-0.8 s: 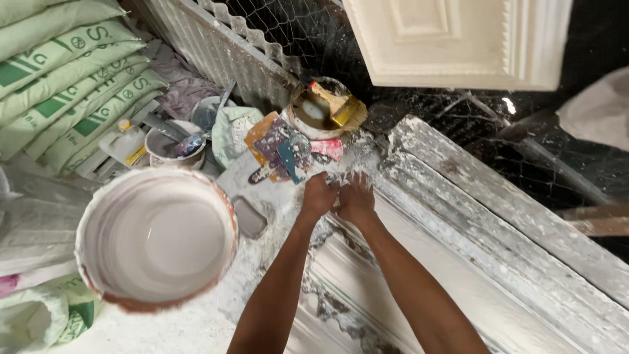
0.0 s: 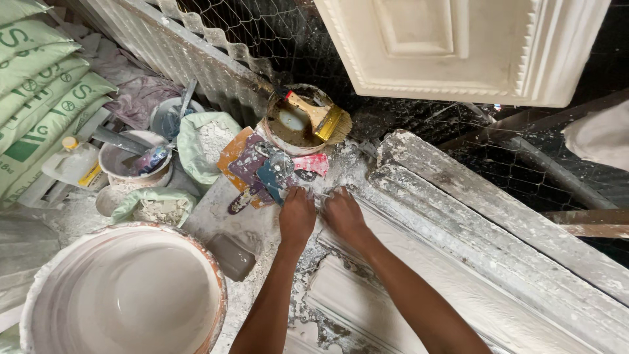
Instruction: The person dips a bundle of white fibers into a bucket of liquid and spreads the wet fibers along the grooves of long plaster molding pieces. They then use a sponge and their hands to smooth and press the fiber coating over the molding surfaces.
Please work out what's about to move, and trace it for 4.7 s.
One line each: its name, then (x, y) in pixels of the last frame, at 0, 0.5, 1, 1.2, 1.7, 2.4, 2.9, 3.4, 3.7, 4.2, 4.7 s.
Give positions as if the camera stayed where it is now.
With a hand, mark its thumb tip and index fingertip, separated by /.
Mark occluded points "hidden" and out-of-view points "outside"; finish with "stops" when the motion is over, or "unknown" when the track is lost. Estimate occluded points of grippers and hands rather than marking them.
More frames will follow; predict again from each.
wad of plaster-soaked white fibers: hidden (363, 214) (351, 216) (352, 219) (355, 220) (426, 271) (380, 245) hidden hidden hidden hidden
left hand: (310, 197)/(305, 197) (317, 204)/(312, 200) (303, 211)/(300, 208) (319, 238)/(322, 234) (317, 240)/(319, 234) (348, 239)/(340, 225) (352, 234)/(342, 223) (339, 238)/(336, 228) (340, 232)/(340, 210) (336, 233)/(332, 223) (362, 238)/(352, 218)
right hand: (324, 213)/(328, 208) (357, 210)/(363, 204) (343, 221)/(356, 219) (344, 222)/(353, 218) (347, 223)/(356, 224) (417, 272)/(430, 266) (377, 252)/(387, 250) (365, 251)/(380, 239) (346, 238)/(363, 243) (340, 234)/(353, 226) (431, 290)/(447, 291)

